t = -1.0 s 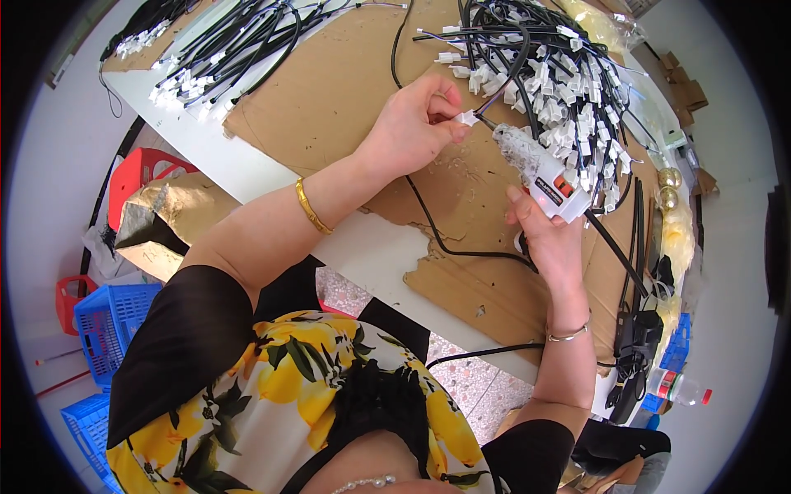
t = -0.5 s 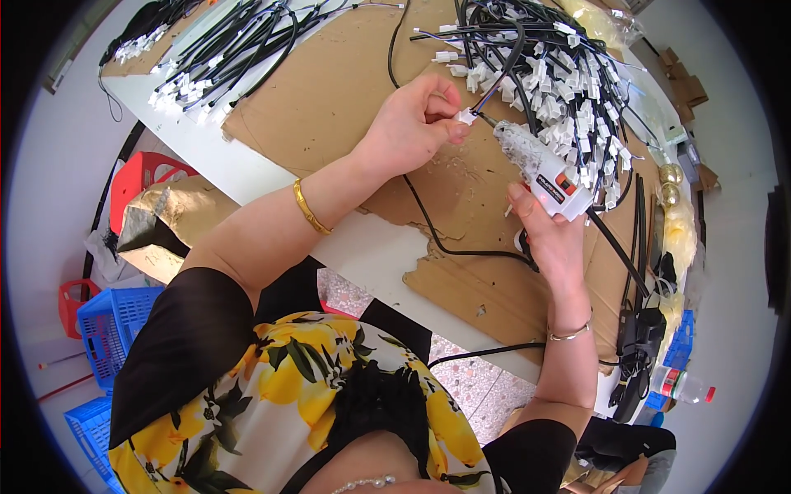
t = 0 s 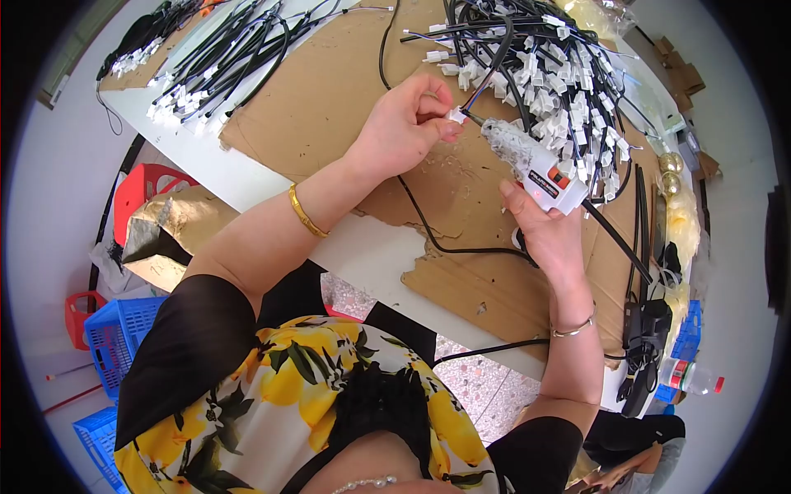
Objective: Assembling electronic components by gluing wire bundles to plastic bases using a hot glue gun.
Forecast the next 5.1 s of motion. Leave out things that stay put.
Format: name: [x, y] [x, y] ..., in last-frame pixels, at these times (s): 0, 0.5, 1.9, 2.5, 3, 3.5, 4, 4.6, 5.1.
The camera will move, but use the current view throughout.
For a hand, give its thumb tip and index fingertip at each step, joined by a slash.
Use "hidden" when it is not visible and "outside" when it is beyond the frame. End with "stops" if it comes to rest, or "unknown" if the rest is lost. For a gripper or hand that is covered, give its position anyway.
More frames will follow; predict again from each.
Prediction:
black cable with white connector: [504, 49] [508, 49] [520, 56] [520, 54] [522, 54] [520, 60] [506, 70] [507, 71] [519, 55]
left hand: [447, 121]/[446, 106] [449, 123]/[444, 104] [451, 120]/[440, 95] [451, 118]/[436, 93] [452, 119]/[438, 94] [448, 123]/[442, 100] [448, 123]/[445, 103] [447, 123]/[444, 103] [445, 112]/[438, 96]

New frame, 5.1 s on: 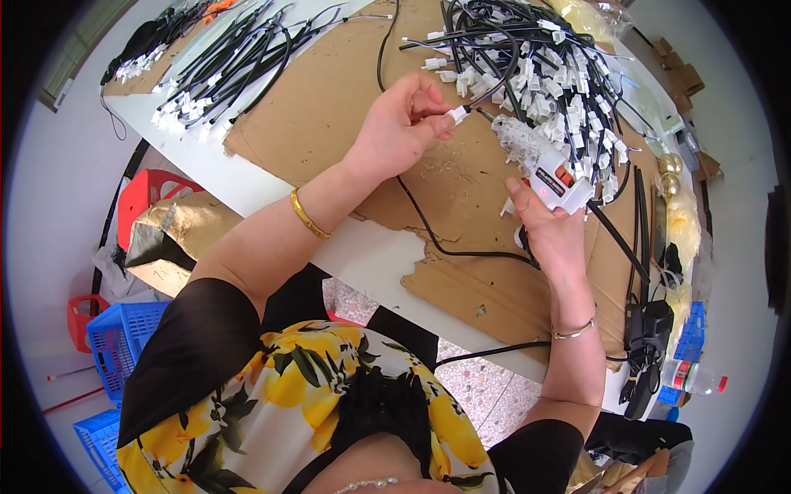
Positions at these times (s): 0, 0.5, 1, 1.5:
white hot glue gun: [544, 169] [540, 166] [558, 154] [577, 164]
black cable with white connector: [514, 59] [513, 58] [466, 27] hidden
left hand: [443, 117]/[436, 101] [448, 114]/[447, 107] [418, 52]/[398, 46] outside
right hand: [507, 184]/[519, 177] [507, 183]/[517, 179] [534, 164]/[532, 166] [550, 170]/[545, 175]

